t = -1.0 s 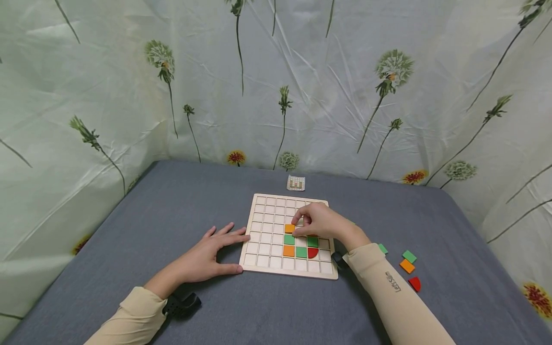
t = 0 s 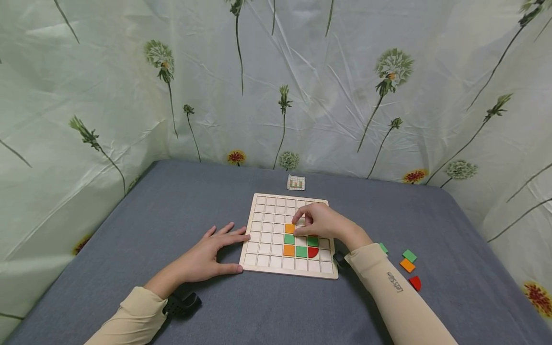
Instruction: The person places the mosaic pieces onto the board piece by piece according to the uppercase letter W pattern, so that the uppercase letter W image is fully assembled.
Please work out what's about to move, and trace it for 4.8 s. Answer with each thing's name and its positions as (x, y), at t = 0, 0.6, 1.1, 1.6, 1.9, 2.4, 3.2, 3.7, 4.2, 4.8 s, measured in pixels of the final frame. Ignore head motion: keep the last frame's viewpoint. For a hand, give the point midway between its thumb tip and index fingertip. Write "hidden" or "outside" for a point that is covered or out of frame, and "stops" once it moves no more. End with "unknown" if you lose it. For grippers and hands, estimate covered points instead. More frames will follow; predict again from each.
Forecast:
green square tile: (384, 248) (384, 248) (384, 248) (384, 248) (384, 248) (384, 248) (379, 246) (371, 240) (355, 231) (329, 229)
right hand: (291, 232) (314, 228) (346, 225) (370, 234) (377, 244) (381, 252) (379, 252) (371, 245) (356, 236) (329, 234)

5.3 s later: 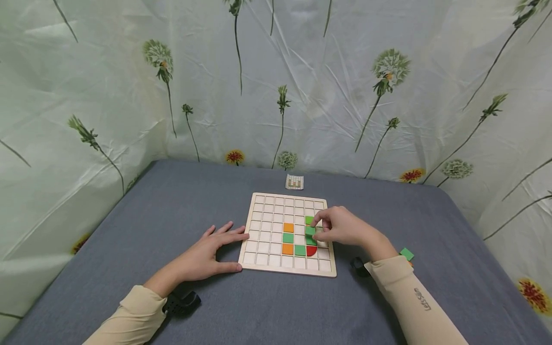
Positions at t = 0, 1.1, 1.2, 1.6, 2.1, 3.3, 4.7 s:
green square tile: (310, 232) (277, 246) stops
right hand: (312, 235) (277, 251) (277, 252) (275, 252) (275, 253) (336, 257) (414, 284)

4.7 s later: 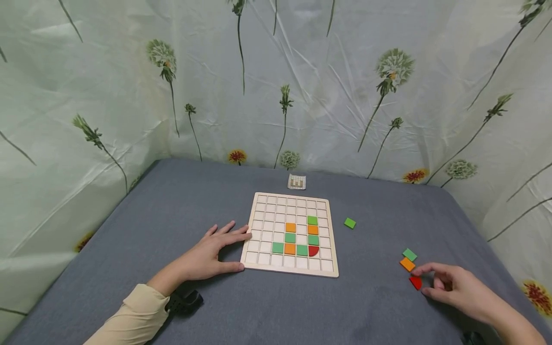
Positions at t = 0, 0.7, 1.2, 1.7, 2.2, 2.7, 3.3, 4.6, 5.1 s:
red quarter-circle tile: (416, 282) (413, 283) (399, 281) (382, 275) (372, 275) (372, 274) (371, 273) (336, 251) (302, 240)
right hand: (417, 285) (416, 287) (402, 286) (386, 283) (378, 286) (369, 280) (369, 280) (336, 259) (300, 247)

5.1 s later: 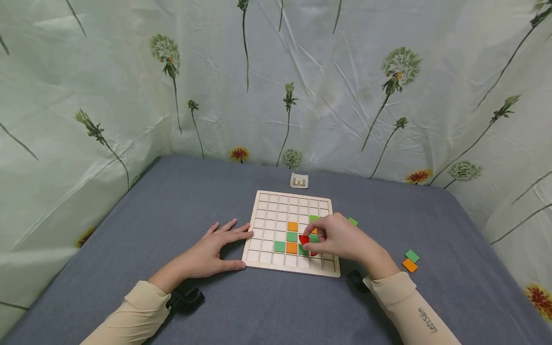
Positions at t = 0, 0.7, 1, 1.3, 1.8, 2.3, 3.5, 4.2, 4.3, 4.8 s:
red quarter-circle tile: (304, 240) (273, 243) (269, 244) stops
right hand: (303, 247) (270, 248) (265, 249) (264, 249) (265, 250) (266, 249) (308, 241) (394, 251) (403, 255) (413, 260)

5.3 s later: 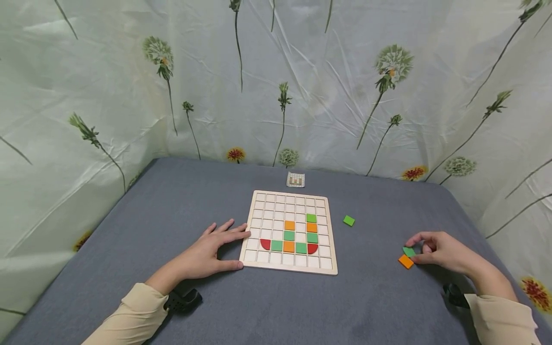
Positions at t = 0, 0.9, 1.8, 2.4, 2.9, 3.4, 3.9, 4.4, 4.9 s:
green square tile: (410, 252) (404, 247) (361, 222) (326, 219) (298, 222) (276, 228) (266, 232) stops
right hand: (409, 256) (404, 251) (359, 226) (326, 222) (296, 227) (273, 233) (264, 237) stops

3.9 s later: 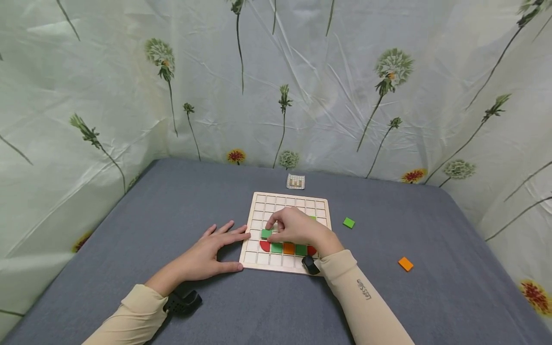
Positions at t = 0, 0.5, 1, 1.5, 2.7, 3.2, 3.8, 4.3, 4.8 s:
right hand: (265, 239) (263, 239) (264, 239) (283, 234) (403, 254) (414, 266) (413, 272) (410, 271) (407, 268)

